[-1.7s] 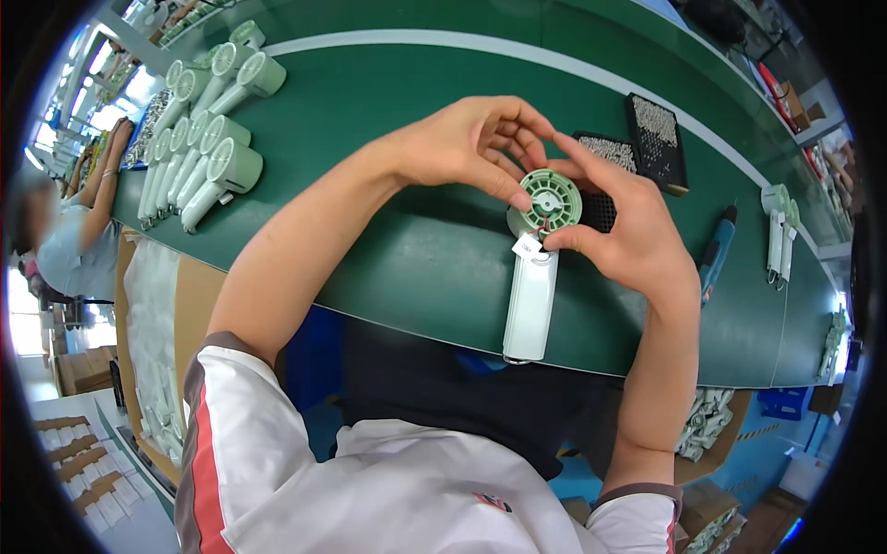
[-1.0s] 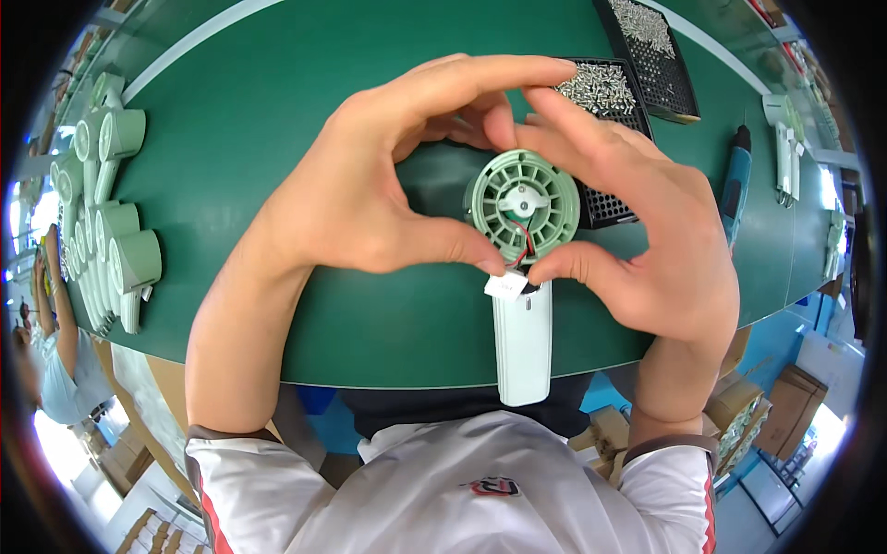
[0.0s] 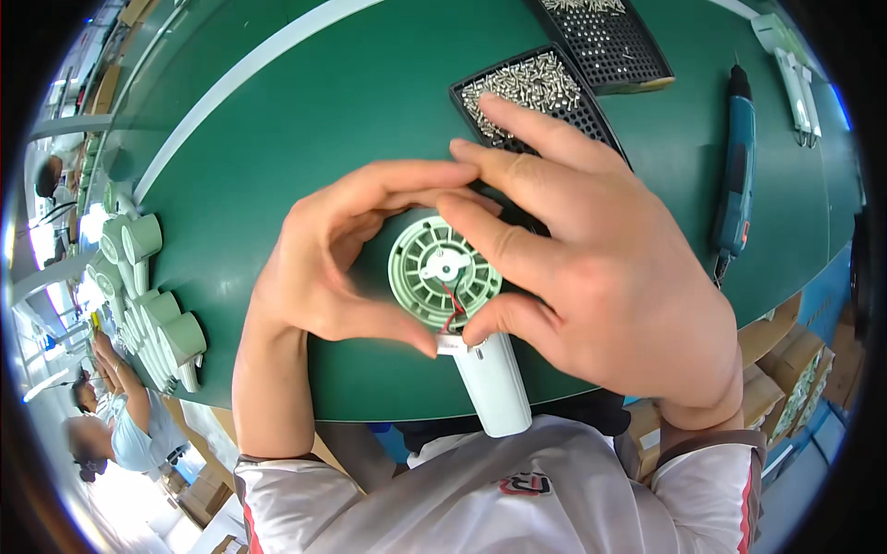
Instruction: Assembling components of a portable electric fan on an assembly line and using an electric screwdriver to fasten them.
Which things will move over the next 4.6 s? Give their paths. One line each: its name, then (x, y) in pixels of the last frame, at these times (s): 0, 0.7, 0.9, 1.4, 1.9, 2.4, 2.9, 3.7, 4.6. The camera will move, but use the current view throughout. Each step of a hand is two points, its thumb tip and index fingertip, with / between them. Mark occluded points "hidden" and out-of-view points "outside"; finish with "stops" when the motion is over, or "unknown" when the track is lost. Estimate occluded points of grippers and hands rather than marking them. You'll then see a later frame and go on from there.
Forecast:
mint green handheld fan: (467, 327) (476, 320) (477, 313) (508, 293) (467, 300) (486, 313) (483, 312) (486, 316) (491, 315)
teal electric screwdriver: (736, 169) (736, 169) (736, 169) (736, 169) hidden hidden outside hidden hidden
left hand: (428, 351)/(454, 172) (447, 315)/(472, 155) (447, 305)/(479, 179) (479, 293)/(509, 182) (434, 292)/(453, 175) (450, 312)/(475, 189) (448, 316)/(474, 184) (453, 307)/(481, 185) (453, 311)/(487, 190)
right hand: (496, 329)/(462, 210) (512, 298)/(466, 186) (747, 170)/(722, 103) (750, 159)/(725, 118) unknown

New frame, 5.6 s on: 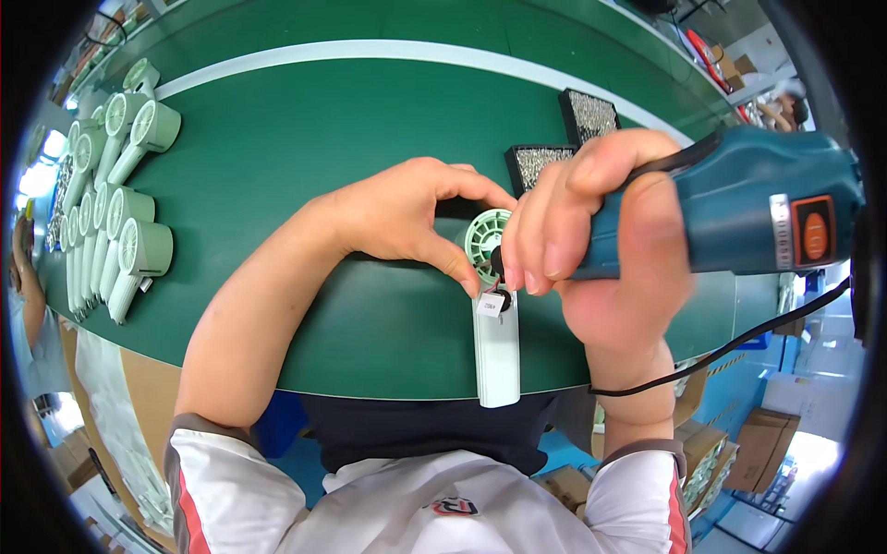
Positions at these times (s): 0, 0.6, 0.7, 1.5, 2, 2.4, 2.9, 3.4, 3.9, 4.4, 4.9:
teal electric screwdriver: (686, 215) (646, 198) (696, 195) (732, 163) (710, 174) (703, 165) (677, 129) (716, 154) (711, 157) (716, 167) (723, 212)
right hand: (651, 189)/(568, 171) (513, 198)/(510, 199) (593, 204)/(547, 185) (711, 127)/(695, 119) (697, 127)/(669, 113) (678, 118)/(652, 107) (636, 93)/(624, 89) (702, 113)/(669, 99) (696, 117)/(671, 113) (707, 122)/(677, 118) (777, 180)/(746, 152)

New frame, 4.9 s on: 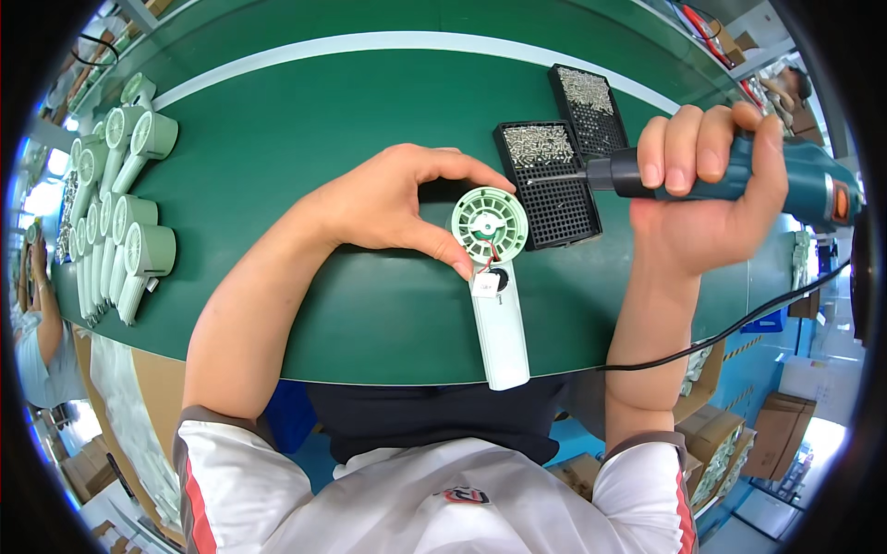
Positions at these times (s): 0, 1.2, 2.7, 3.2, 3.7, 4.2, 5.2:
teal electric screwdriver: (721, 173) (675, 138) (697, 133) (680, 122) (668, 99) (670, 95) (686, 149)
right hand: (778, 136)/(738, 104) (617, 74)/(562, 68) (694, 86)/(656, 71) (665, 74)/(633, 68) (620, 47)/(601, 66) (631, 51)/(610, 53) (713, 55)/(607, 34)

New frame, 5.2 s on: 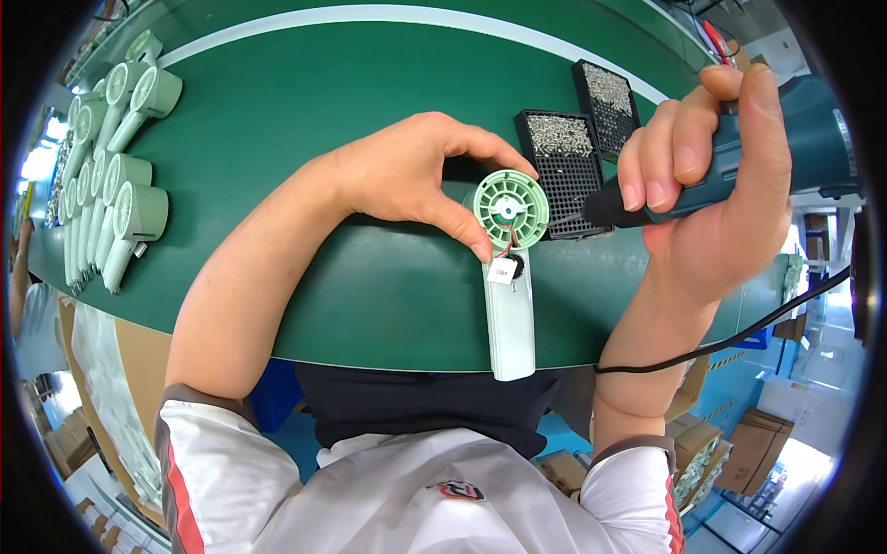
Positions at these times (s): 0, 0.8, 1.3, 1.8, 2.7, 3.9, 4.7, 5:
mint green handheld fan: (509, 269) (519, 267) (521, 269) (501, 272) (482, 238) (542, 173) (428, 142) (383, 148)
teal electric screwdriver: (728, 159) (705, 123) (693, 110) (721, 144) (758, 314) (655, 284) stops
left hand: (484, 260)/(529, 179) (489, 258)/(530, 177) (490, 259)/(529, 178) (473, 258)/(520, 179) (473, 246)/(516, 171) (513, 135)/(490, 127) (397, 147)/(465, 34) (357, 157)/(436, 21)
right hand: (762, 79)/(667, 38) (732, 57)/(649, 37) (668, 41)/(610, 48) (607, 114)/(602, 109) (718, 265)/(738, 235) (687, 270)/(677, 231) (414, 333)/(409, 323) (367, 361)/(348, 343)

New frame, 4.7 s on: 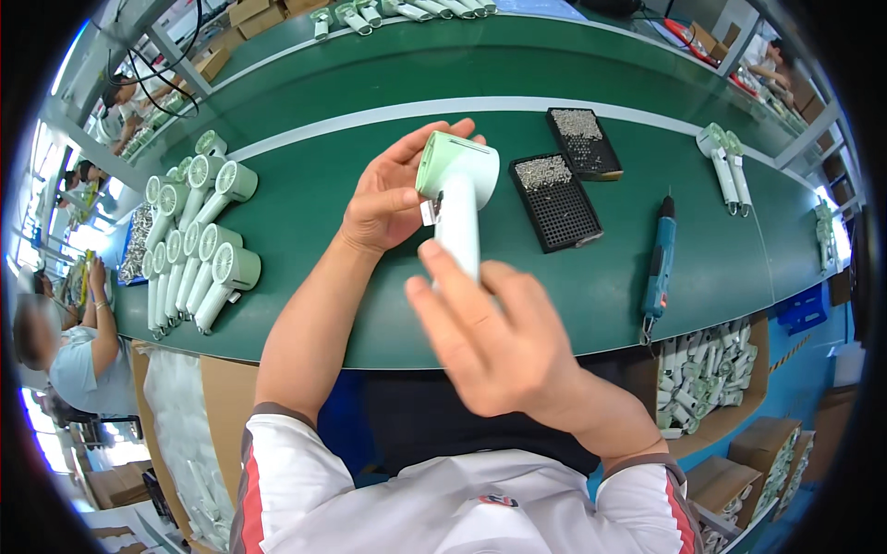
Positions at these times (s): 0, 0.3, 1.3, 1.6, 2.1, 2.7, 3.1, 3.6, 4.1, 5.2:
mint green handheld fan: (457, 208) (428, 218) (791, 192) (804, 198) (760, 168) (750, 173) stops
black perforated screw tray: (556, 201) (556, 201) (556, 201) (556, 201) (556, 201) (556, 201) (556, 201) (556, 201) (540, 193) (515, 222)
left hand: (423, 199)/(451, 121) (401, 209)/(430, 117) (436, 188)/(434, 142) (441, 180)/(443, 151) (449, 187)/(449, 161) (459, 195)/(454, 170) (215, 290)/(205, 274) (213, 314)/(201, 285) (354, 206)/(353, 174) (429, 150)/(420, 149)
right hand: (449, 306)/(438, 280) (420, 333)/(406, 311) (718, 215)/(748, 196) (762, 199)/(771, 201) (741, 185)/(748, 187) (761, 181)/(768, 176) (722, 272)/(719, 258) (617, 221)/(635, 193) (534, 224)/(578, 182) (512, 259)/(557, 199)

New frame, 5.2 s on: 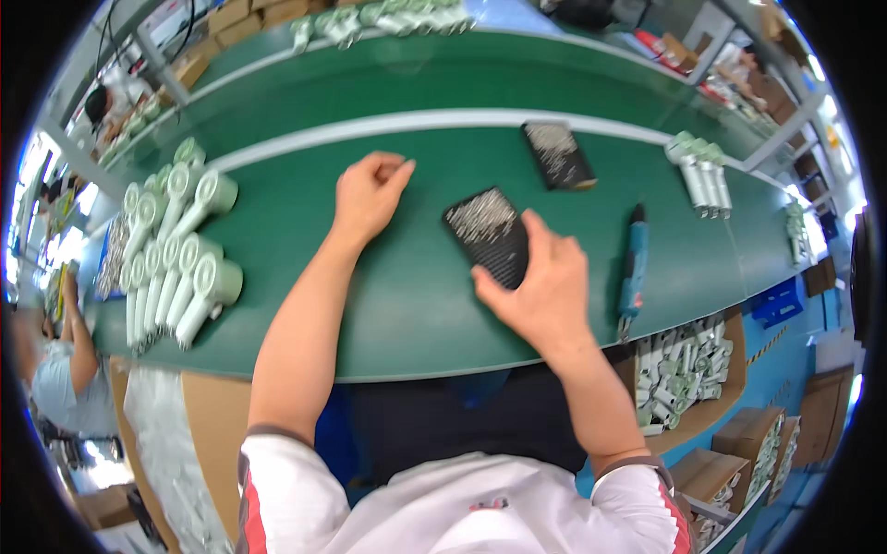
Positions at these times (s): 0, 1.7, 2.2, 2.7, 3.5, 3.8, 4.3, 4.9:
clear plastic bag of screws: hidden hidden hidden (584, 162) (390, 281) (420, 283) (430, 286) (428, 288)
left hand: (405, 169)/(396, 168) (430, 168)/(422, 169) (418, 163)/(409, 170) (356, 200)/(399, 170) (401, 319)/(391, 314) (374, 306)/(386, 307) (379, 305)/(388, 308) (420, 322)/(407, 263)

